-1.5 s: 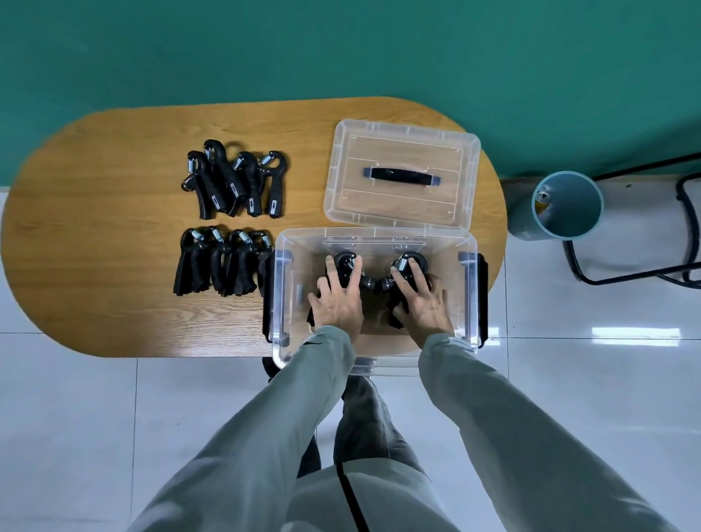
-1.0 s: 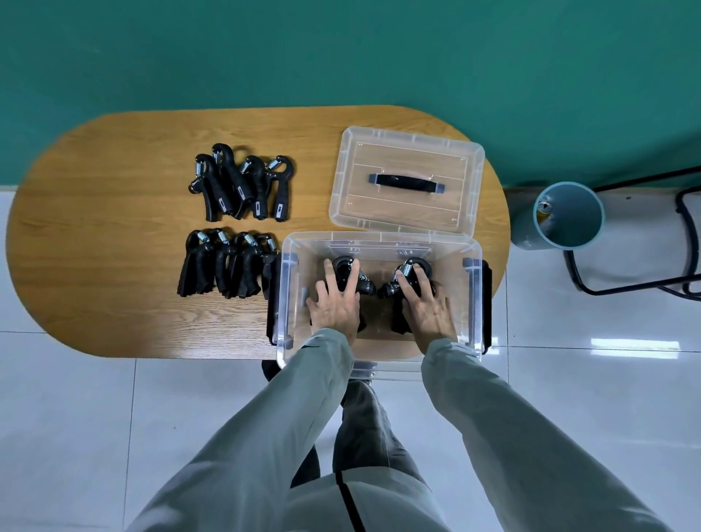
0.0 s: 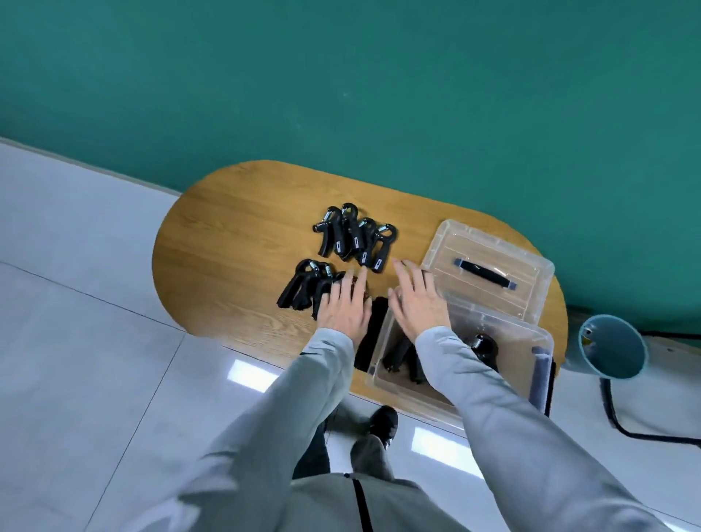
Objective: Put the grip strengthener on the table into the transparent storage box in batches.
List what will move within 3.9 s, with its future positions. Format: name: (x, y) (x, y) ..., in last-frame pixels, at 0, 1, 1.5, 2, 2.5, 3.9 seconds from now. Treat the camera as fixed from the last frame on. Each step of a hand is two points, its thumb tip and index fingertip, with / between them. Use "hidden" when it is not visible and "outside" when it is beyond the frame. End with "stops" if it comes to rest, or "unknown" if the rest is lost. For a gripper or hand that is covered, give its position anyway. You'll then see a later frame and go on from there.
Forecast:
black grip strengthener: (299, 284) (299, 284) (299, 284) (299, 277) (300, 271) (426, 296)
black grip strengthener: (331, 230) (331, 230) (331, 230) (331, 227) (329, 219) (493, 321)
left hand: (366, 301)/(358, 272) (306, 279)/(295, 255) (312, 281)/(304, 254) (312, 279)/(304, 253) (309, 273)/(300, 246) (438, 305)/(437, 259)
right hand: (393, 292)/(398, 264) (323, 257)/(327, 233) (312, 242)/(314, 217) (321, 247)/(321, 219) (322, 235)/(317, 213) (462, 354)/(475, 305)

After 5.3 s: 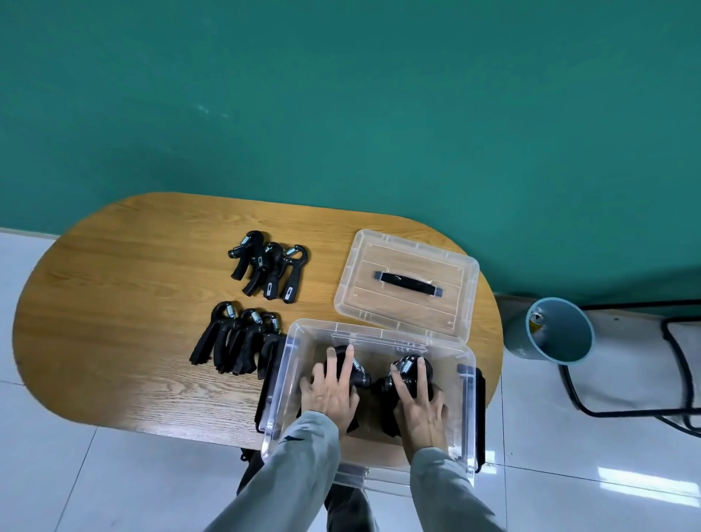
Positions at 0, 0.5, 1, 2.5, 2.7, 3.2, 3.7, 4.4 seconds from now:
black grip strengthener: (409, 388) (392, 388) (392, 388) (392, 388) (392, 388) (392, 388) (392, 388) hidden
black grip strengthener: (214, 331) (214, 331) (214, 331) (218, 329) (218, 329) (196, 315) (192, 313) (314, 362)
black grip strengthener: (250, 257) (250, 257) (250, 257) (247, 253) (249, 254) (238, 251) (262, 297) (403, 384)
left hand: (350, 401)/(346, 353) (342, 370)/(334, 352) (216, 323)/(215, 318) (227, 339)/(218, 312) (224, 340)/(217, 310) (203, 328)/(193, 289) (196, 328)/(195, 289) (322, 382)/(321, 334)
right hand: (404, 413)/(395, 368) (384, 377)/(386, 358) (261, 311)/(266, 288) (229, 266)/(234, 242) (236, 267)/(237, 242) (227, 266)/(222, 242) (241, 314)/(243, 279) (380, 416)/(386, 370)

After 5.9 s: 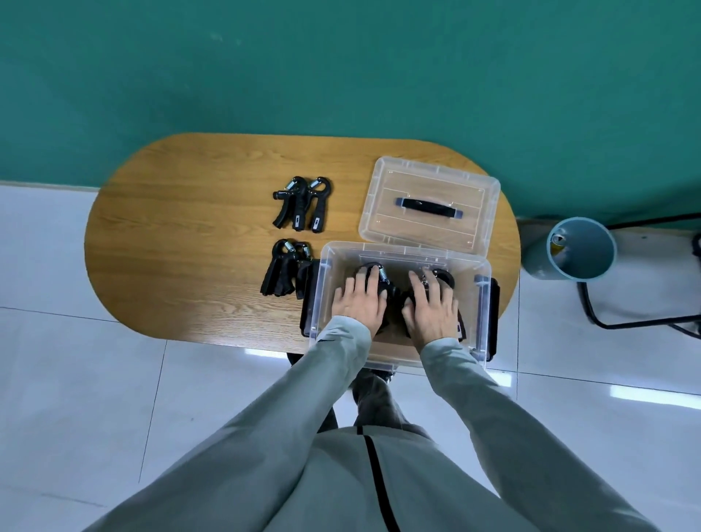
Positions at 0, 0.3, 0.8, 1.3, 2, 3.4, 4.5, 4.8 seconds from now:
bunch of black grip strengtheners: (279, 268) (279, 268) (279, 268) (279, 268) (285, 265) (279, 261) (365, 284) (367, 290)
bunch of black grip strengtheners: (294, 202) (294, 202) (294, 202) (294, 202) (291, 196) (293, 197) (438, 296) (443, 303)
left hand: (381, 291)/(372, 267) (350, 268)/(344, 254) (257, 253)/(250, 232) (260, 263)/(252, 248) (290, 270)/(275, 244) (269, 266)/(256, 228) (376, 307)/(376, 260) (381, 310)/(381, 264)
right hand: (411, 302)/(416, 276) (382, 269)/(380, 245) (282, 255)/(278, 222) (273, 240)/(275, 214) (273, 212)/(279, 185) (282, 215)/(278, 184) (417, 326)/(423, 282) (424, 334)/(431, 290)

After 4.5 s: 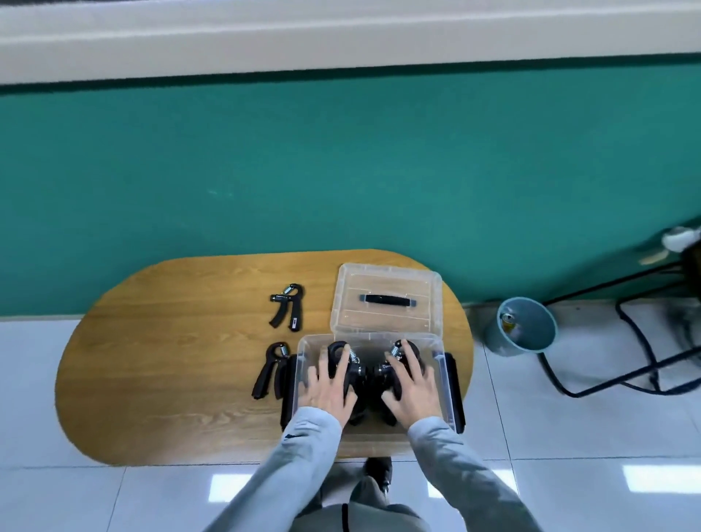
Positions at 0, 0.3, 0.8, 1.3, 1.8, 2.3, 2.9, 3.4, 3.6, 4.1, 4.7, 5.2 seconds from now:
bunch of black grip strengtheners: (340, 374) (342, 381) (342, 388) (342, 390) (350, 392) (350, 392) hidden hidden hidden hidden hidden hidden
black grip strengthener: (272, 369) (272, 369) (272, 369) (272, 369) (272, 369) (272, 369) (272, 369) (272, 369) (272, 369) (272, 361) (272, 362) (239, 358)
black grip strengthener: (289, 305) (289, 305) (289, 305) (289, 305) (289, 305) (289, 305) (289, 305) (289, 305) (289, 305) (289, 303) (294, 305) (276, 297)
left hand: (349, 389)/(344, 345) (354, 393)/(349, 349) (357, 393)/(350, 351) (357, 390)/(348, 351) (356, 370)/(347, 353) (278, 361)/(272, 350) (243, 384)/(237, 367) (270, 381)/(258, 355) (281, 402)/(267, 367) (259, 384)/(273, 359) (274, 389)/(265, 352) (254, 383)/(235, 348)
right hand: (387, 403)/(386, 361) (396, 411)/(395, 368) (396, 408)/(393, 366) (399, 413)/(393, 370) (387, 365)/(388, 344) (323, 353)/(324, 330) (279, 350)/(286, 332) (276, 322)/(281, 306) (274, 315)/(280, 299) (261, 316)/(269, 288) (277, 311)/(273, 290) (258, 304)/(256, 284)

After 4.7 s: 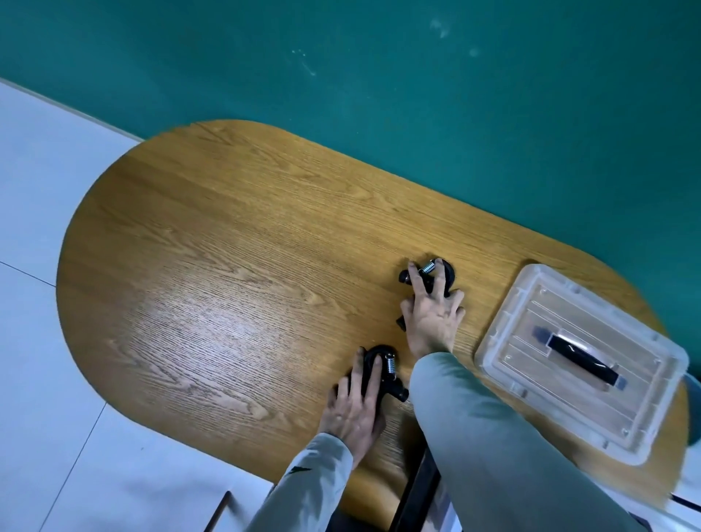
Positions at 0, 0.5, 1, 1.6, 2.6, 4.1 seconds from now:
black grip strengthener: (377, 381) (339, 368) (387, 377) outside outside hidden
black grip strengthener: (428, 291) (426, 290) (533, 380) outside outside hidden
left hand: (367, 421)/(371, 360) (349, 414)/(335, 348) (390, 443)/(386, 360) outside outside outside
right hand: (408, 301)/(416, 264) (408, 308)/(417, 268) (517, 438)/(543, 381) outside outside outside

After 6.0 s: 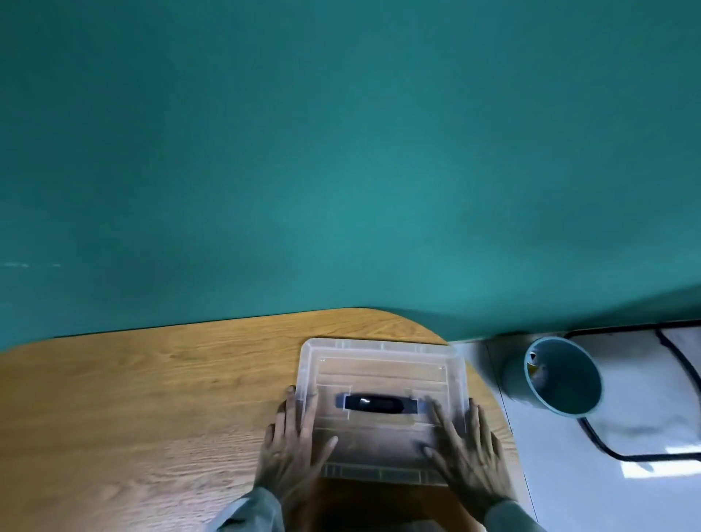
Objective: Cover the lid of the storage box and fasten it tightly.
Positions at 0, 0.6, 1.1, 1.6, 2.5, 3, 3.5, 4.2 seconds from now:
transparent box lid with black handle: (381, 406) (372, 393) (361, 378) (344, 441) outside outside outside outside

